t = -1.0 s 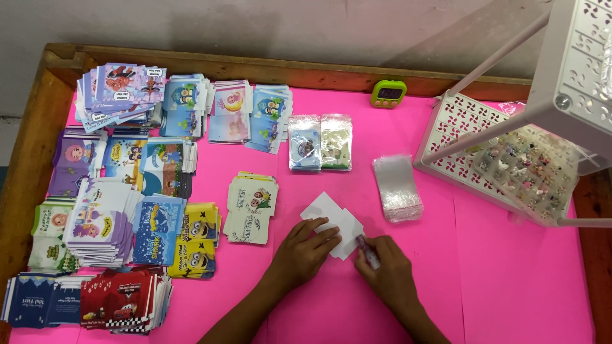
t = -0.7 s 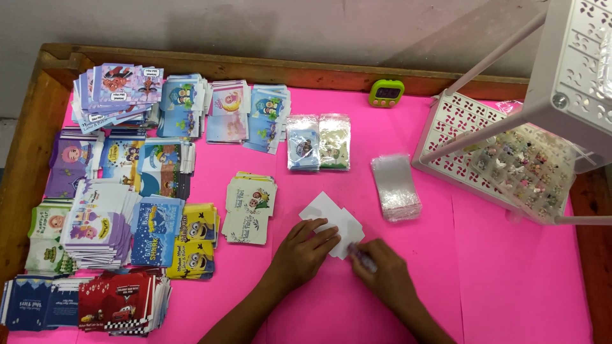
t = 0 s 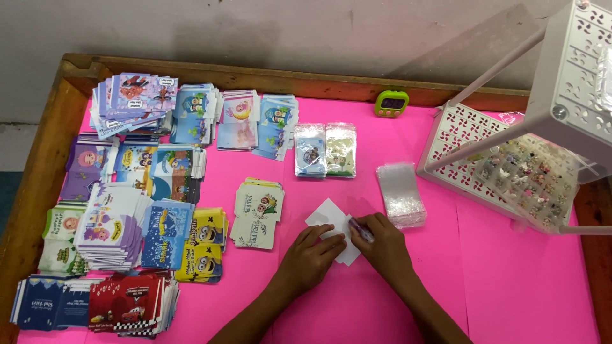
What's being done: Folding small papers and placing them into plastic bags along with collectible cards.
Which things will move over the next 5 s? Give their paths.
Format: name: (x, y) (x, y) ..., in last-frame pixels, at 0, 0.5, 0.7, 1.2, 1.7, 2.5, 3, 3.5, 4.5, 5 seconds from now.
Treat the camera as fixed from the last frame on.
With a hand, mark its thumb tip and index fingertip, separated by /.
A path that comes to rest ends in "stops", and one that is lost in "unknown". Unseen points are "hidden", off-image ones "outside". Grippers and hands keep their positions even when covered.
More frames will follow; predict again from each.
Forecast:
purple pen-like tool: (361, 229) (370, 256) (358, 275) (363, 269) (363, 231) (362, 266) (360, 274) (359, 224) (360, 268) (369, 257)
left hand: (335, 250)/(343, 244) (334, 249)/(343, 243) (334, 250)/(344, 243) (335, 250)/(344, 243) (334, 249)/(333, 221) (335, 249)/(335, 221) (334, 250)/(338, 224) (334, 250)/(337, 226) (334, 249)/(337, 225) (333, 249)/(338, 231)
right hand: (353, 230)/(357, 224) (361, 255)/(365, 245) (349, 277)/(349, 268) (353, 271)/(353, 261) (355, 233)/(357, 226) (353, 266)/(356, 259) (349, 276)/(350, 267) (351, 225)/(353, 218) (353, 271)/(353, 261) (358, 257)/(361, 250)

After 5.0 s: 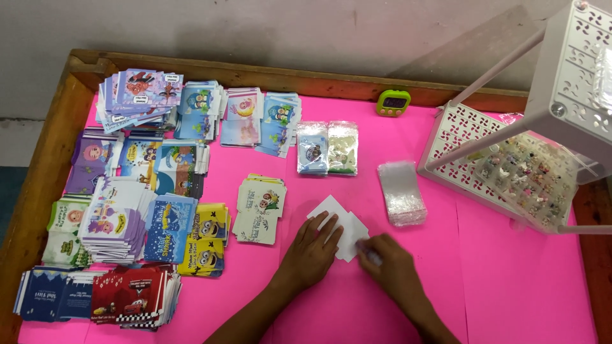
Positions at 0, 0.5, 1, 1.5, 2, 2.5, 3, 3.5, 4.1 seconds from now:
purple pen-like tool: (370, 254) (362, 229) (370, 246) (372, 252) (359, 226) (357, 222) (361, 270) (362, 275) (446, 232)
left hand: (334, 246)/(340, 228) (333, 245)/(340, 229) (333, 245)/(340, 228) (333, 245)/(340, 228) (334, 245)/(341, 228) (333, 245)/(340, 229) (335, 245)/(341, 228) (333, 250)/(347, 235) (345, 279)/(347, 237)
right hand: (359, 254)/(362, 248) (353, 230)/(359, 225) (361, 246)/(366, 241) (363, 252)/(368, 246) (351, 225)/(357, 223) (348, 224)/(352, 216) (351, 272)/(352, 263) (352, 279)/(349, 266) (436, 233)/(450, 226)

